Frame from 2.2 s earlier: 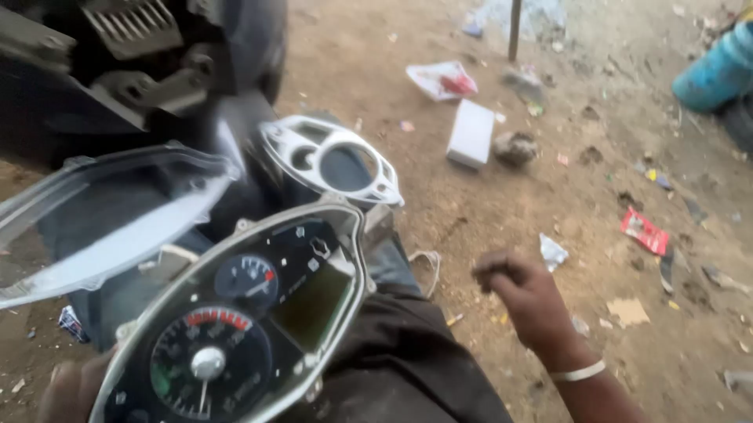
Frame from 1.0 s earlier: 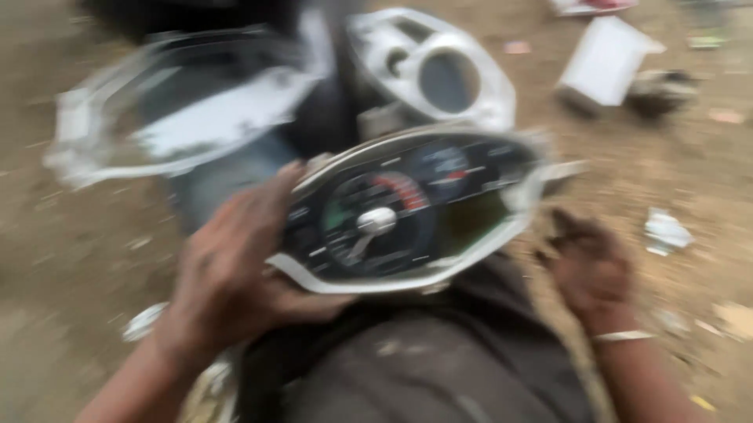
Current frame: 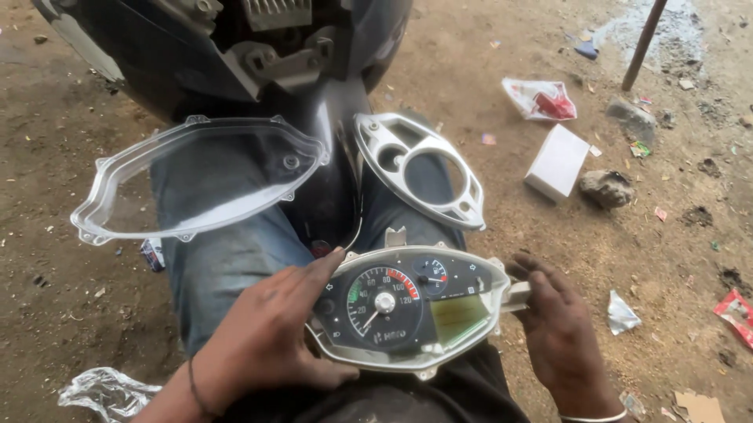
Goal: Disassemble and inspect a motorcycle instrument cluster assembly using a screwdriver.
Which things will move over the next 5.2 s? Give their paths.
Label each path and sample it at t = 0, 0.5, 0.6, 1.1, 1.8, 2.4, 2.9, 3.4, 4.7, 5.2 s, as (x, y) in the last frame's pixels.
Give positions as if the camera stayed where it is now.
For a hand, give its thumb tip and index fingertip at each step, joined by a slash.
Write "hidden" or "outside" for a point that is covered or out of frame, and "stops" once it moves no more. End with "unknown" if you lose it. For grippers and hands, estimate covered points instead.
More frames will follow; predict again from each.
instrument cluster body with dials: (407, 308) (400, 307) (400, 301) (398, 301) (402, 315) (402, 315) (395, 312) (402, 315) (424, 315) (430, 319)
silver gauge bezel: (419, 170) (419, 170) (419, 170) (414, 173) (429, 185) (422, 329) (405, 314) (410, 314) (429, 311) (436, 316)
left hand: (345, 376)/(335, 245) (341, 377)/(336, 234) (342, 369)/(335, 237) (345, 325)/(326, 248) (371, 272)/(336, 219) (357, 314)/(366, 274) (366, 365)/(352, 252) (350, 393)/(351, 258) (348, 329)/(353, 283) (352, 320)/(352, 290)
right hand: (544, 274)/(516, 261) (469, 201)/(471, 170) (445, 181)/(448, 142) (426, 159)/(428, 139) (501, 209)/(470, 198) (525, 355)/(524, 266) (484, 347)/(492, 262) (491, 339)/(487, 261) (504, 343)/(505, 277) (501, 337)/(504, 293)

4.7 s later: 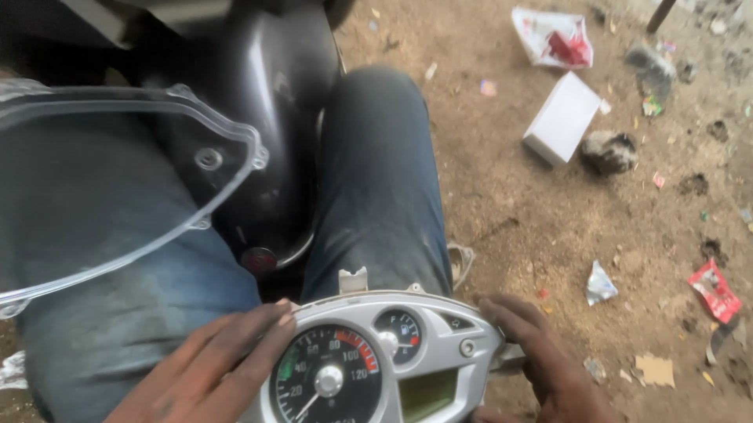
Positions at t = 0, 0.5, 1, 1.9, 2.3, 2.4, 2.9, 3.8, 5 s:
instrument cluster body with dials: (376, 358) (385, 357) (384, 347) (401, 340) (410, 332) (410, 327) (372, 351) (356, 327) (367, 305)
silver gauge bezel: (382, 364) (392, 361) (400, 371) (406, 369) (408, 374) (402, 364) (376, 364) (358, 334) (378, 339)
left hand: (272, 385)/(283, 318) (283, 361)/(285, 319) (283, 362)/(259, 331) (329, 369)/(341, 318) (330, 379)/(332, 308) (332, 366)/(333, 294) (311, 332)/(311, 263) outside/(174, 311) outside/(83, 399)
right hand: (475, 406)/(484, 308) (472, 395)/(480, 328) (511, 374)/(520, 352) (475, 376)/(481, 341) (525, 379)/(488, 317) (517, 368)/(488, 316) (509, 342)/(473, 319) (488, 303)/(473, 275) (536, 287)/(522, 249)

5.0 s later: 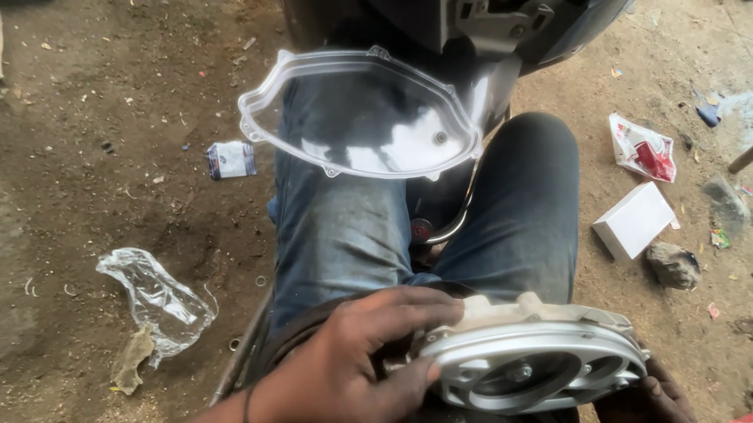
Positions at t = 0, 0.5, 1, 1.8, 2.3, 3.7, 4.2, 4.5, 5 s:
instrument cluster body with dials: (529, 335) (532, 333) (524, 328) (504, 325) (509, 328) (513, 338) (548, 348) (502, 337) (465, 318)
silver gauge bezel: (532, 367) (534, 365) (529, 347) (505, 329) (511, 332) (515, 342) (554, 352) (506, 341) (469, 326)
left hand: (431, 376)/(457, 319) (405, 371)/(448, 317) (421, 347)/(439, 298) (433, 312)/(430, 258) (429, 329)/(417, 239) (461, 370)/(445, 240) (441, 286)/(414, 202) (415, 325)/(413, 260) (444, 307)/(474, 261)
right hand: (648, 377)/(631, 339) (651, 377)/(649, 341) (644, 357)/(640, 327) (628, 363)/(614, 339) (632, 362)/(612, 334) (575, 387)/(598, 366) (582, 382)/(607, 363) (667, 402)/(682, 393) (609, 411)/(598, 412)

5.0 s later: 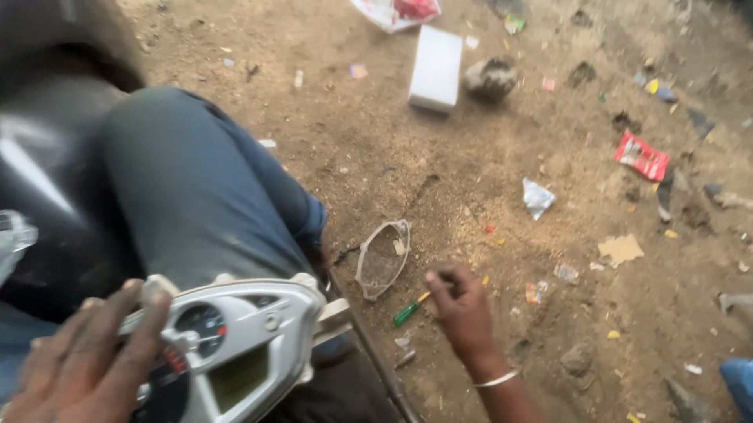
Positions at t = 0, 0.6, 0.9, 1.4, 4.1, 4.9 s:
instrument cluster body with dials: (206, 352) (210, 351) (207, 361) (212, 360) (248, 324) (213, 351)
silver gauge bezel: (218, 355) (223, 352) (218, 363) (223, 362) (256, 325) (218, 350)
left hand: (167, 370)/(157, 302) (158, 359)/(155, 299) (146, 371)/(147, 307) (148, 377)/(152, 308) (145, 334)/(151, 262) (257, 421)/(179, 283)
right hand: (426, 278)/(425, 284) (397, 320)/(396, 329) (417, 294)/(414, 301) (390, 313)/(389, 320) (319, 374)/(323, 308) (290, 396)/(334, 293)

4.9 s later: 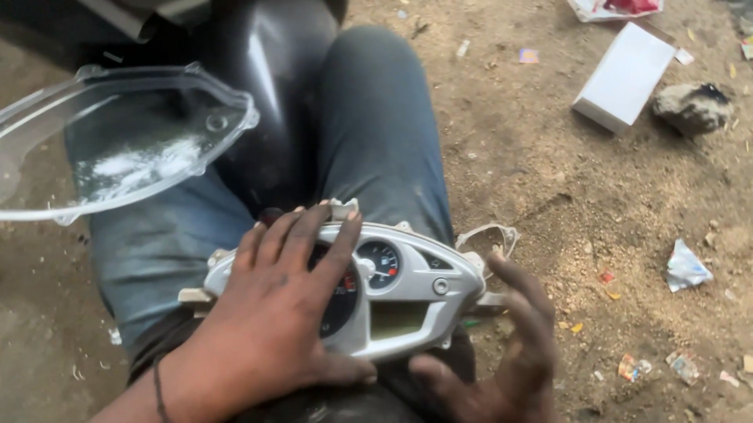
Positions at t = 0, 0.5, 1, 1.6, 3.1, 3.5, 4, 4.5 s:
instrument cluster body with dials: (353, 288) (353, 291) (350, 298) (347, 296) (341, 310) (341, 310) (347, 303) (338, 299)
silver gauge bezel: (362, 290) (358, 294) (356, 303) (352, 301) (337, 315) (337, 315) (343, 309) (332, 304)
clear plastic cluster cover: (112, 141) (112, 141) (112, 141) (112, 141) (430, 234) (399, 266) (417, 271) (437, 275)
left hand: (362, 370)/(348, 212) (351, 369)/(344, 218) (357, 379)/(343, 227) (346, 392)/(339, 233) (170, 256)/(227, 241) (284, 370)/(259, 233) (294, 350)/(266, 229) (292, 352)/(261, 237)
right hand: (416, 369)/(515, 292) (416, 355)/(485, 251) (416, 355)/(465, 266) (423, 349)/(481, 257) (586, 323)/(556, 277) (499, 291)/(525, 230) (489, 279)/(503, 248) (498, 272)/(501, 238)

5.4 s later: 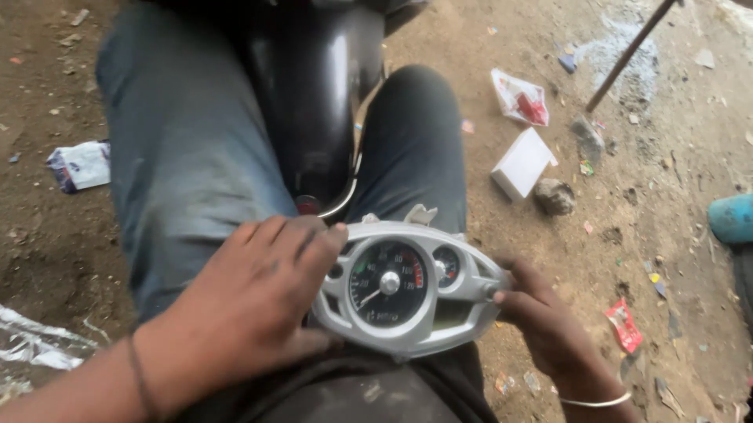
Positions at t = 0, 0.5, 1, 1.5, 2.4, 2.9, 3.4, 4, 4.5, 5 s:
instrument cluster body with dials: (406, 288) (413, 292) (416, 294) (422, 299) (407, 296) (406, 288) (407, 285) (416, 276) (427, 273) (461, 286)
silver gauge bezel: (409, 290) (418, 301) (423, 303) (427, 306) (408, 312) (407, 293) (408, 289) (423, 279) (433, 276) (476, 292)
clear plastic cluster cover: (408, 293) (418, 305) (423, 307) (428, 309) (409, 317) (407, 296) (408, 292) (421, 283) (426, 278) (463, 294)
left hand: (332, 341)/(339, 230) (355, 326)/(376, 288) (360, 325)/(371, 282) (353, 319)/(367, 278) (316, 332)/(320, 257) (331, 280)/(325, 235) (320, 275)/(321, 223) (328, 266)/(320, 226) (329, 250)/(336, 223) (316, 245)/(343, 229)
right hand: (495, 294)/(479, 264) (500, 302)/(490, 261) (505, 307)/(496, 260) (509, 315)/(494, 262) (490, 324)/(503, 283) (481, 302)/(484, 263) (485, 302)/(488, 260) (343, 375)/(377, 270) (444, 284)/(501, 217) (307, 353)/(368, 215)

